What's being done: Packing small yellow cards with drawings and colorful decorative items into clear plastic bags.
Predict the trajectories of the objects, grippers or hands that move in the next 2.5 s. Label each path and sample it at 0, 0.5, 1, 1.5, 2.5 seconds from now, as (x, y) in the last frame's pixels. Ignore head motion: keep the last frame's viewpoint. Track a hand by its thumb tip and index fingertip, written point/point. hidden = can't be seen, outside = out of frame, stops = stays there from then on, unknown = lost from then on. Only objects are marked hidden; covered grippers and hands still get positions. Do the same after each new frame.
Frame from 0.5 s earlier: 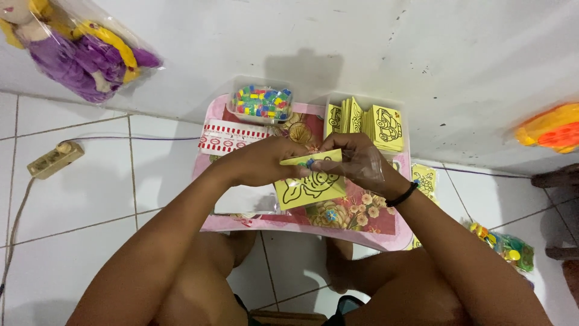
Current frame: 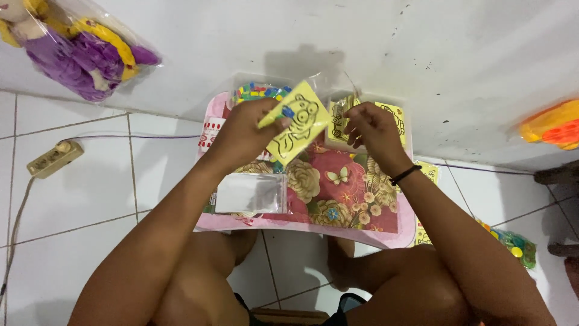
yellow cartoon card in a clear plastic bag with a blue trinket: (295, 122) (288, 118) (285, 120) (284, 121) (283, 137)
left hand: (283, 123)/(292, 116) (275, 117)/(281, 112) (273, 120)/(277, 116) (270, 122)/(275, 117) (268, 138)/(279, 129)
right hand: (353, 117)/(346, 117) (311, 157)/(313, 141) (302, 143)/(313, 145) (312, 141)/(320, 144) (364, 101)/(364, 104)

